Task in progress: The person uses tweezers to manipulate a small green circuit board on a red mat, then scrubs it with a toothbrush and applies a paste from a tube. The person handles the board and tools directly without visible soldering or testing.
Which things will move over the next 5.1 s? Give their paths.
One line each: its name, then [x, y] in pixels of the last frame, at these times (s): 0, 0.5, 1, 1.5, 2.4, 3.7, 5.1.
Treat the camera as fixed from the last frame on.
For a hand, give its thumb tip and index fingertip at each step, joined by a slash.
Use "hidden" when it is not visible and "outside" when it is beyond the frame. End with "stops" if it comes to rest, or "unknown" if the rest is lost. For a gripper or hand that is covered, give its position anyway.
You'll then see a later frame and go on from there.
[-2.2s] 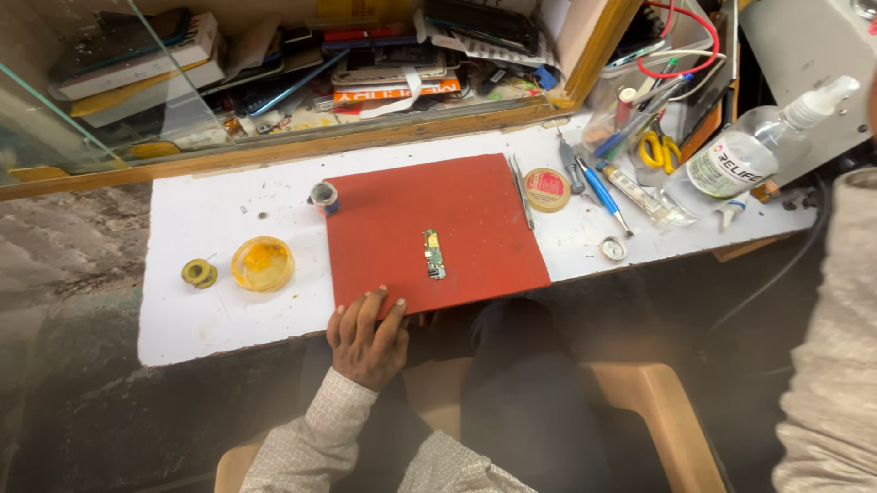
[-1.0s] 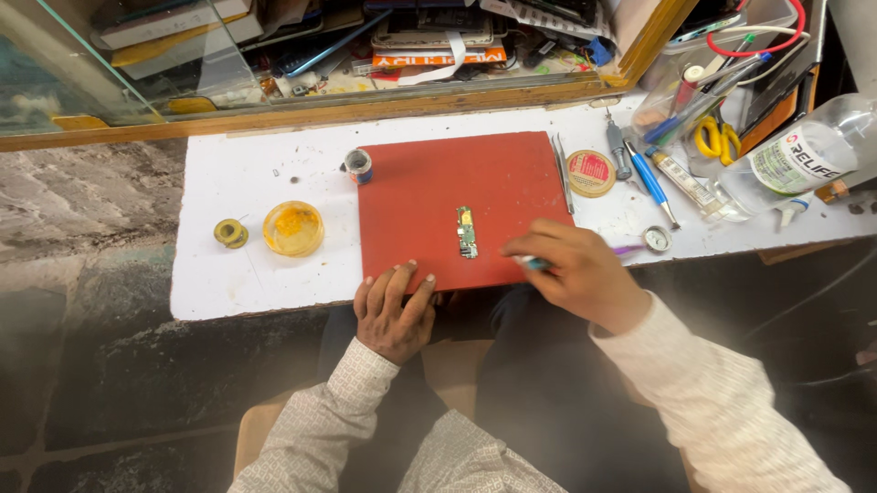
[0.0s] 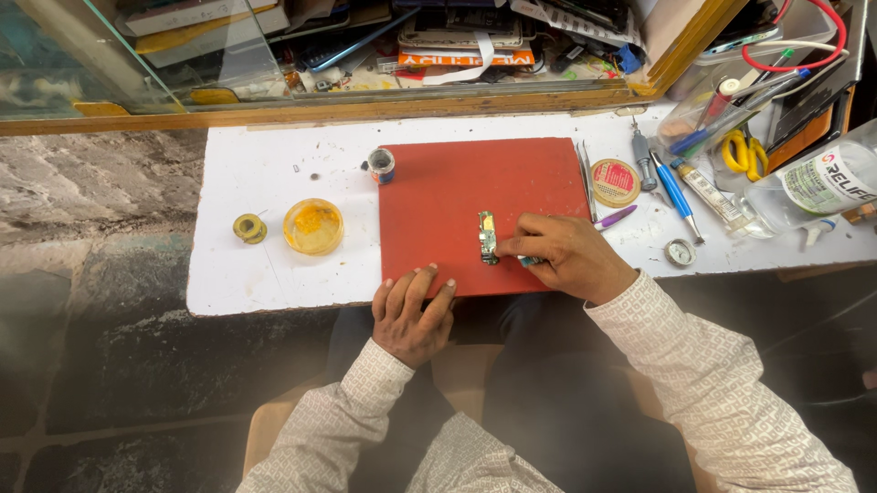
small green circuit board: [488, 237] [488, 237] [488, 237] [488, 237] [488, 237] [463, 250] [465, 259]
white and purple toothbrush: [589, 230] [589, 230] [603, 238] hidden hidden [520, 291] [634, 301]
left hand: [443, 300]/[450, 283] [443, 301]/[451, 283] [443, 300]/[450, 284] [439, 303]/[446, 283] [481, 238]/[499, 208] [452, 274]/[454, 243] [451, 262]/[462, 213]
right hand: [523, 257]/[498, 250] [526, 257]/[497, 252] [544, 247]/[527, 233] unknown

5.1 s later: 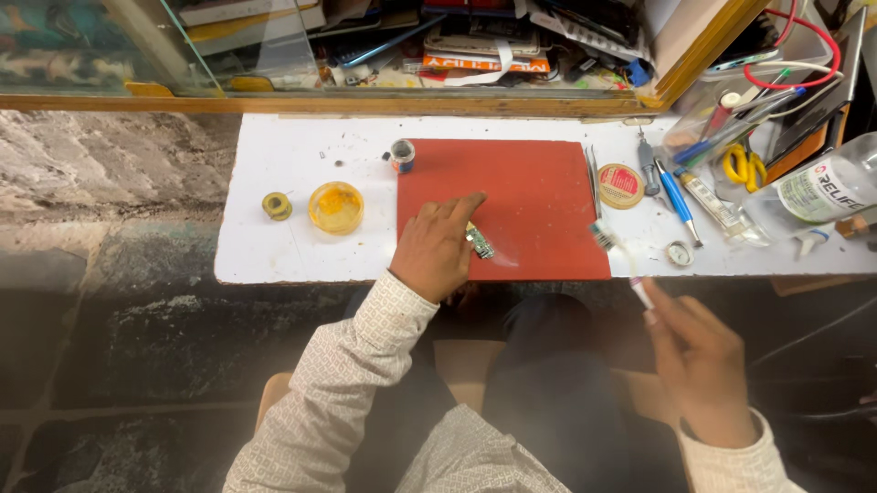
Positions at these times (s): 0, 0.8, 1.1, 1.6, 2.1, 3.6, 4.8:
small green circuit board: [477, 240] [468, 236] [469, 235] [480, 237] [483, 234] [478, 241] [460, 223]
white and purple toothbrush: [634, 279] [566, 301] [560, 298] [555, 296] [548, 292] [532, 243] [497, 200]
left hand: [464, 240]/[476, 194] [457, 248]/[449, 208] [459, 249]/[452, 206] [463, 246]/[466, 208] [464, 244]/[465, 210] [461, 247]/[460, 220] [467, 230]/[456, 204]
right hand: [645, 317]/[642, 279] [582, 339]/[578, 302] [575, 334]/[571, 300] [568, 326]/[563, 296] [561, 325]/[556, 294] [534, 271]/[537, 239] [484, 246]/[482, 221]

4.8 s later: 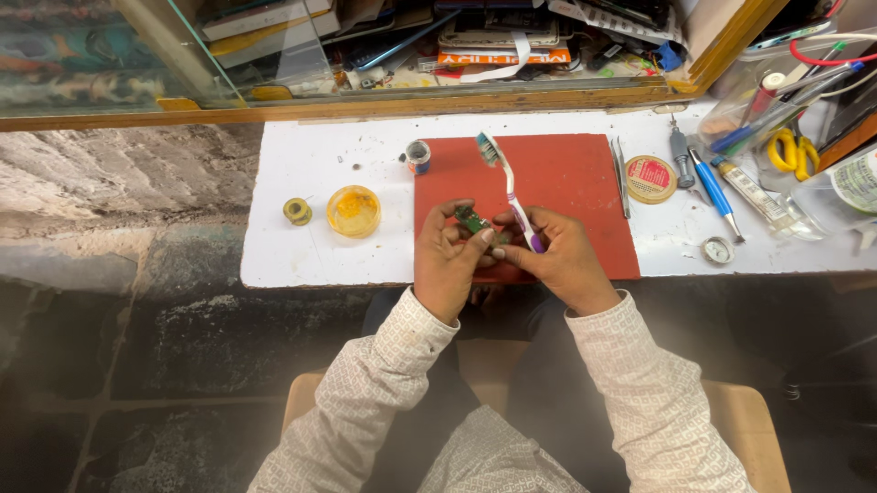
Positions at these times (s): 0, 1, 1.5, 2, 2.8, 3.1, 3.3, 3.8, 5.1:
small green circuit board: [476, 225] [501, 227] [501, 231] [502, 232] [504, 228] [506, 227] stops
white and purple toothbrush: [514, 201] [551, 184] [553, 186] [554, 185] [559, 180] [559, 180] [562, 177] [568, 178] [572, 181]
left hand: [484, 232]/[473, 206] [483, 233]/[481, 217] [482, 234]/[481, 223] [483, 239]/[480, 226] [477, 231]/[484, 221] [479, 232]/[486, 221] [480, 232]/[486, 219] [481, 230]/[487, 218] [478, 217]/[483, 228]
right hand: [501, 248]/[499, 223] [528, 227]/[523, 218] [528, 230]/[522, 222] [527, 232]/[522, 225] [535, 224]/[525, 217] [536, 222]/[526, 215] [537, 222]/[527, 215] [539, 223]/[531, 214] [546, 217]/[538, 220]

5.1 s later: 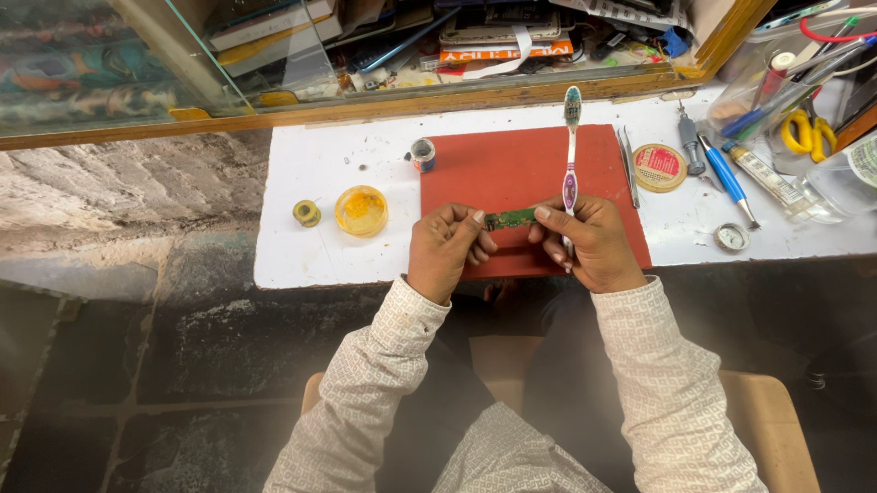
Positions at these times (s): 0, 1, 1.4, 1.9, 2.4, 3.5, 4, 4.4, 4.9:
white and purple toothbrush: [570, 173] [573, 221] [536, 278] [534, 286] [531, 276] [544, 287] [543, 290] [530, 254] outside
left hand: [477, 213]/[483, 224] [489, 237]/[487, 230] [484, 240]/[486, 237] [486, 243]/[489, 238] [485, 245]/[490, 237] [498, 245]/[497, 234] stops
right hand: [545, 210]/[538, 214] [584, 250]/[578, 224] [554, 319]/[543, 280] [545, 329]/[539, 287] [545, 316]/[535, 276] [557, 333]/[552, 289] [557, 334]/[551, 288] [543, 296]/[535, 254] outside

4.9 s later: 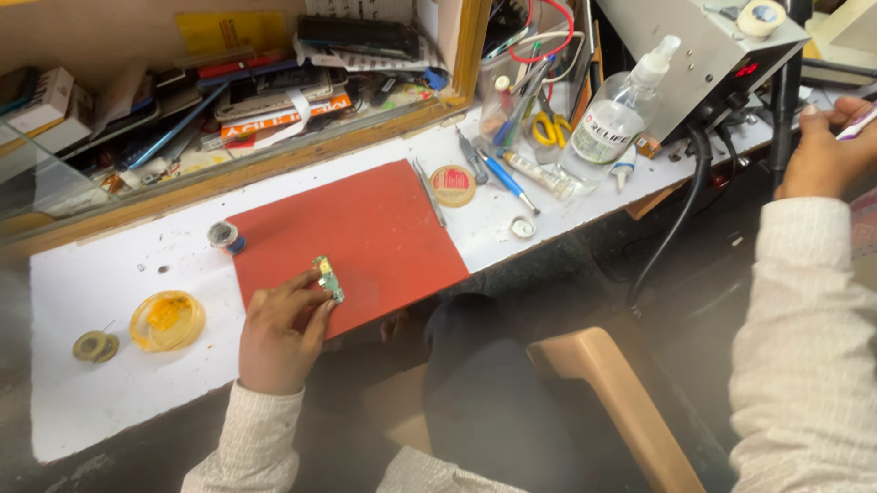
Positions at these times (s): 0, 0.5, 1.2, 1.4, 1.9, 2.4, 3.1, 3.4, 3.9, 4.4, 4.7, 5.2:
white and purple toothbrush: [858, 125] [840, 99] [832, 68] [855, 56] [860, 62] [864, 69] [804, 75] [684, 152] [424, 317] [360, 310] [377, 331] [358, 311]
black hot air gun handle with hose: [791, 68] [803, 61] [805, 53] [825, 24] [854, 18] [840, 20] [785, 59] hidden hidden hidden hidden hidden
right hand: [807, 115]/[841, 97] [791, 117]/[818, 100] [795, 99]/[804, 87] [818, 67]/[825, 58] [860, 35]/[841, 45] [833, 55]/[853, 30] [773, 99]/[771, 101] unknown

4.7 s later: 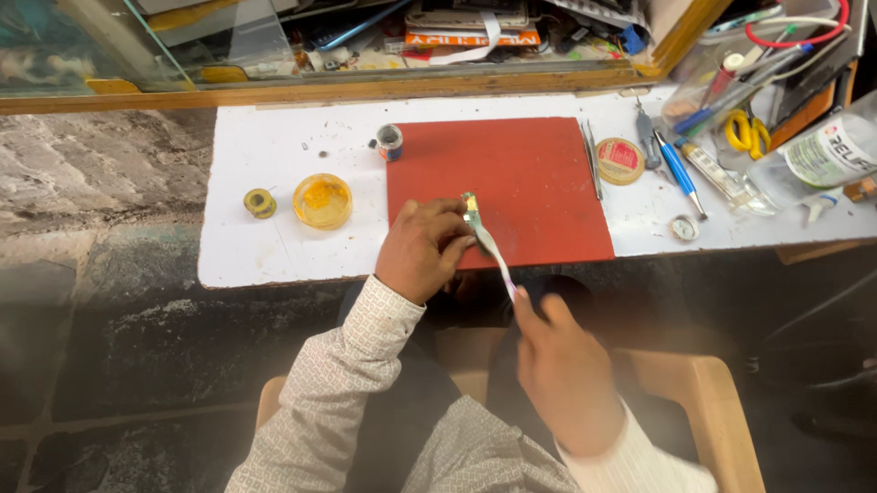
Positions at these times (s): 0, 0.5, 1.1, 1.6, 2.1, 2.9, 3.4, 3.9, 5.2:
small green circuit board: [471, 216] [472, 223] [471, 221] [475, 221] [466, 226] [459, 233] [469, 234] [484, 221] [500, 252]
white and purple toothbrush: [508, 282] [495, 256] [506, 306] [515, 298] [574, 268] [480, 202] [493, 192] [529, 165] [537, 171]
left hand: [468, 242]/[465, 235] [468, 241]/[462, 236] [468, 243]/[460, 238] [470, 245]/[465, 226] [467, 249]/[459, 192] [467, 252]/[454, 208] [466, 239]/[458, 218] [472, 240]/[468, 213] [490, 251]/[493, 243]
right hand: [523, 333]/[516, 291] [512, 309]/[506, 272] [519, 351]/[510, 300] [529, 345]/[519, 301] [578, 320]/[578, 282] [481, 241]/[493, 229] [487, 238]/[492, 232] [518, 214]/[509, 208] [514, 230]/[513, 220]

